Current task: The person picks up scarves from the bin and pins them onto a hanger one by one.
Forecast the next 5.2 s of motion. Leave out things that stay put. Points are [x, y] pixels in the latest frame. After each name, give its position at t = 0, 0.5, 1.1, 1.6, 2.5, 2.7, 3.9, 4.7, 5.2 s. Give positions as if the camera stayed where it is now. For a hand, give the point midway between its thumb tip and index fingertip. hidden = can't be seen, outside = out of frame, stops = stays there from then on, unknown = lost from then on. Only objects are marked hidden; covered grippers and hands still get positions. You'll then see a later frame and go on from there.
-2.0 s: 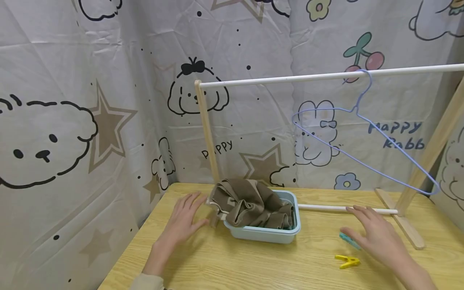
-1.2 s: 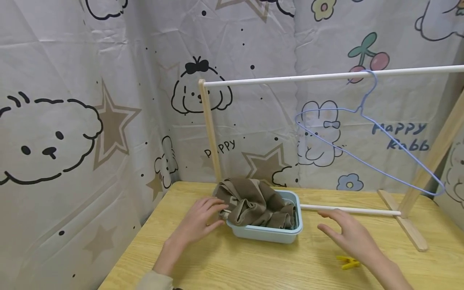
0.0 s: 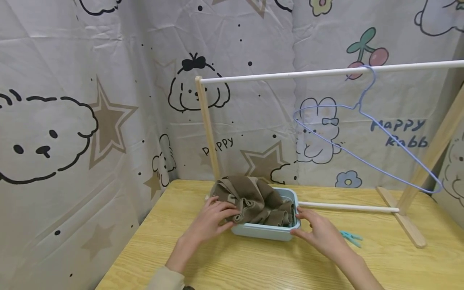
brown plaid scarf: [252, 202] [252, 202] [253, 202] [253, 202] [255, 198] [253, 194] [216, 156] [189, 156] [189, 162]
left hand: [238, 216] [240, 216] [237, 212] [236, 207] [236, 173] [237, 160] [196, 72] [161, 76] [161, 86]
right hand: [290, 222] [289, 221] [291, 218] [290, 219] [290, 220] [290, 221] [290, 221] [311, 204] [338, 189]

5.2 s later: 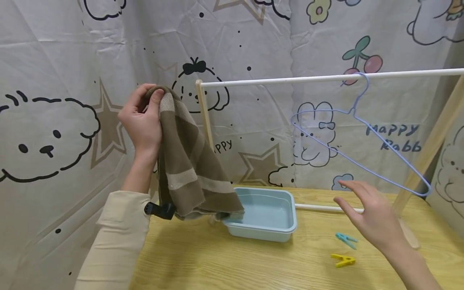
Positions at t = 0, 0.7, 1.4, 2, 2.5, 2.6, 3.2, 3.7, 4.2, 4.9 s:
brown plaid scarf: [188, 163] [189, 167] [190, 169] [191, 172] [194, 167] [195, 163] [209, 151] [237, 180] [249, 201] [257, 216]
blue wire hanger: [356, 138] [356, 138] [353, 136] [354, 137] [351, 129] [350, 128] [300, 150] [282, 158] [280, 148] [276, 157]
left hand: [163, 89] [164, 96] [166, 101] [168, 105] [171, 96] [172, 91] [178, 55] [223, 92] [250, 124] [274, 161]
right hand: [333, 190] [381, 171] [405, 162] [397, 159] [404, 154] [402, 155] [358, 176] [340, 184] [337, 185] [339, 191]

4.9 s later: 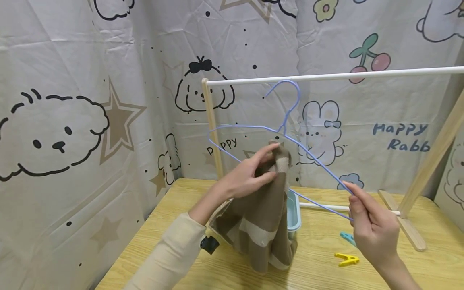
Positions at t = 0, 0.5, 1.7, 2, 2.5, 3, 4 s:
brown plaid scarf: [261, 213] [261, 230] [264, 224] [267, 236] [265, 228] [264, 238] [270, 234]
blue wire hanger: [281, 155] [276, 164] [255, 187] [263, 183] [257, 176] [248, 173] [246, 172]
left hand: [278, 159] [281, 196] [267, 153] [271, 179] [275, 192] [291, 187] [289, 200]
right hand: [344, 189] [340, 194] [323, 212] [329, 207] [321, 203] [313, 198] [298, 203]

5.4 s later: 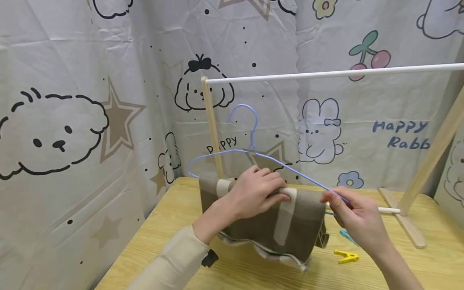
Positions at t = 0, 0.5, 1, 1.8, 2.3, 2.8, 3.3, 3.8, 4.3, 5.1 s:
brown plaid scarf: [267, 222] [276, 222] [282, 215] [284, 224] [274, 211] [263, 199] stops
blue wire hanger: [254, 167] [266, 164] [279, 157] [278, 163] [264, 154] [254, 147] [255, 150] stops
yellow clothespin: [347, 257] [347, 257] [347, 257] [347, 257] [347, 257] [347, 257] [347, 257] [347, 257] [340, 255] [321, 228]
left hand: [285, 192] [279, 185] [222, 158] [210, 165] [198, 164] [192, 165] [196, 168] stops
right hand: [323, 197] [333, 194] [345, 190] [347, 186] [356, 174] [334, 204] [329, 225] [332, 245] [337, 253] [324, 228]

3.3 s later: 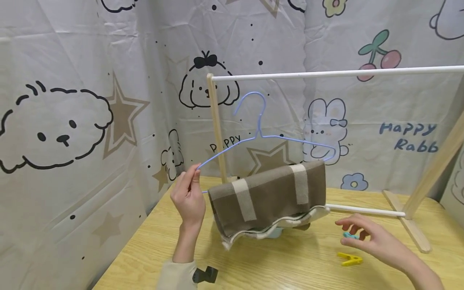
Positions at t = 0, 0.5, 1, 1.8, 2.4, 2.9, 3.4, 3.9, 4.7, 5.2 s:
yellow clothespin: [350, 259] [350, 259] [349, 259] [336, 232] [312, 205] [282, 189] [254, 180] [234, 182] [223, 187] [225, 190]
right hand: [334, 227] [336, 248] [341, 255] [329, 229] [307, 205] [281, 190] [253, 180] [234, 180] [221, 183] [222, 186]

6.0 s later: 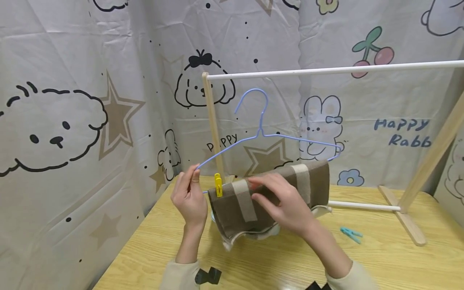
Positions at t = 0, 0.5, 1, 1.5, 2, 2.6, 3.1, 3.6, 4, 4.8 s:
turquoise clothespin: [351, 234] [351, 234] [351, 234] [351, 234] [351, 234] [351, 232] [353, 232] [353, 220] [354, 208] [341, 174]
right hand: [250, 188] [288, 195] [322, 196] [338, 202] [341, 215] [348, 228] [350, 231] [350, 221] [352, 209] [344, 180]

